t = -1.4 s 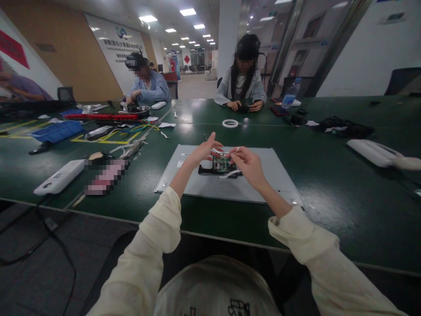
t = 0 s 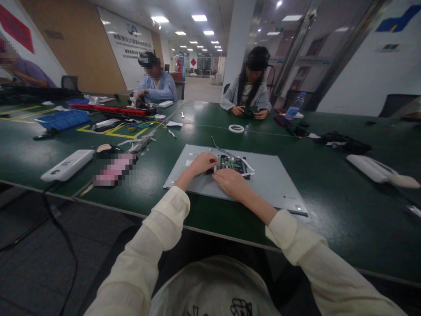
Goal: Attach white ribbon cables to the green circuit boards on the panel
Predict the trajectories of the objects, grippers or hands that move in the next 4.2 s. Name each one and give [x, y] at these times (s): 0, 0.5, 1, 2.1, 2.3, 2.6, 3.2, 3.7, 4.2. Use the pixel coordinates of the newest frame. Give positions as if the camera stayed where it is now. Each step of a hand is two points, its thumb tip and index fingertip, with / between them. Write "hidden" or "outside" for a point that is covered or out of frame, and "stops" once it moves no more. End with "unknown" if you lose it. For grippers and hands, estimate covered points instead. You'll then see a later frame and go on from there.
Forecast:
gray metal panel: [234, 178] [234, 178] [234, 178] [236, 178] [236, 178] [239, 177] [279, 179] [310, 184] [319, 187]
green circuit board in black frame: [230, 166] [230, 166] [230, 166] [232, 166] [232, 166] [236, 165] [268, 165] [301, 173] [320, 180]
left hand: [215, 164]/[217, 166] [215, 165]/[217, 161] [215, 165]/[217, 160] [202, 152]/[206, 149] [202, 152]/[206, 150] [201, 153]/[204, 151] [200, 152]/[204, 151] [203, 154]/[207, 154] [204, 154]/[207, 155]
right hand: [216, 179]/[213, 179] [215, 185]/[212, 185] [217, 184]/[211, 180] [210, 202]/[200, 188] [210, 197]/[203, 183] [212, 194]/[207, 180] [232, 170]/[233, 164] [259, 162]/[262, 159] [275, 161]/[280, 158]

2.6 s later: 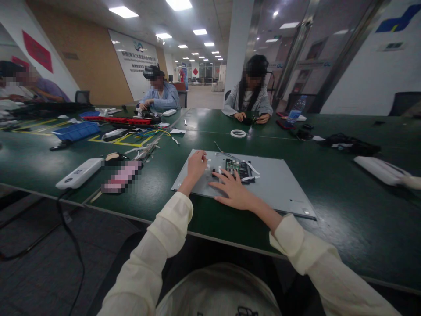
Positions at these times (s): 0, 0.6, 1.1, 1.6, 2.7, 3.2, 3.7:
gray metal panel: [241, 182] [282, 183] [316, 188] [326, 190] [336, 191] stops
green circuit board in black frame: [237, 169] [269, 169] [306, 176] [326, 183] [339, 186] stops
left hand: [203, 158]/[207, 157] [203, 158]/[206, 157] [206, 159]/[209, 160] [207, 160]/[209, 160] [214, 167]/[217, 169] stops
right hand: [215, 199]/[209, 185] [234, 175]/[235, 168] [262, 166]/[265, 163] [278, 164]/[284, 161] [285, 167]/[280, 164] [285, 166]/[283, 164] [291, 165]/[296, 166]

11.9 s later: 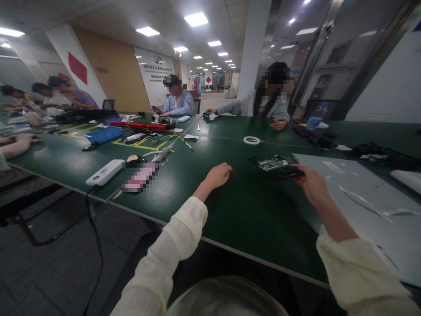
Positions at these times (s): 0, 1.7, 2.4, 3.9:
green circuit board in black frame: [278, 168] [238, 187] stops
white ribbon cable: [334, 168] [334, 168] [334, 168] [320, 156]
long curved white ribbon cable: [362, 201] hidden hidden [229, 174]
left hand: [228, 173]/[232, 173] [238, 178]/[241, 177] [235, 179]/[238, 179] [237, 179]/[241, 176]
right hand: [298, 169]/[291, 166] [364, 195]/[364, 191] [235, 172]/[230, 171] [314, 158]/[309, 155]

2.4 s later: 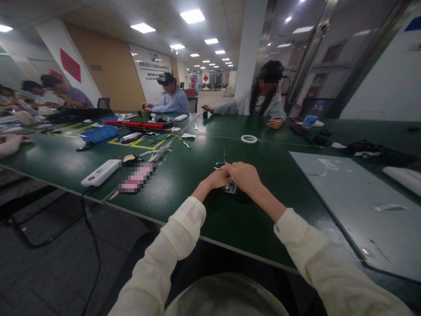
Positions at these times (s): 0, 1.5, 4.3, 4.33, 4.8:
white ribbon cable: [322, 168] [316, 154] [222, 173] stops
white ribbon cable: [391, 207] [391, 207] [223, 177] stops
right hand: [233, 171]/[227, 169] [310, 156]/[305, 153] [226, 172]/[223, 168] [225, 173]/[223, 170] [227, 174]/[229, 171]

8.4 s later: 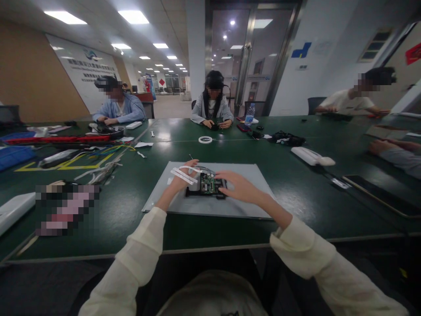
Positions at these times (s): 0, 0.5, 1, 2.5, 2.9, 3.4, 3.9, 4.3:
green circuit board in black frame: [208, 184] [212, 181] [213, 180] [214, 185] [216, 187] stops
white ribbon cable: [185, 175] [186, 179] [186, 180] [192, 186] [193, 190] [193, 190] stops
white ribbon cable: [182, 176] [183, 181] [182, 182] [189, 187] [190, 190] [190, 192] stops
long curved white ribbon cable: [191, 168] [191, 173] [190, 174] [199, 180] [201, 182] [201, 183] stops
left hand: [198, 171]/[199, 161] [198, 177]/[199, 168] [197, 177]/[197, 168] [208, 189]/[211, 177] [211, 193]/[214, 179] stops
right hand: [220, 193]/[214, 181] [222, 192]/[220, 169] [223, 191]/[221, 169] [240, 181]/[239, 175] [235, 181]/[232, 178] [237, 178]/[237, 170] [242, 178]/[235, 173] [230, 182]/[228, 174]

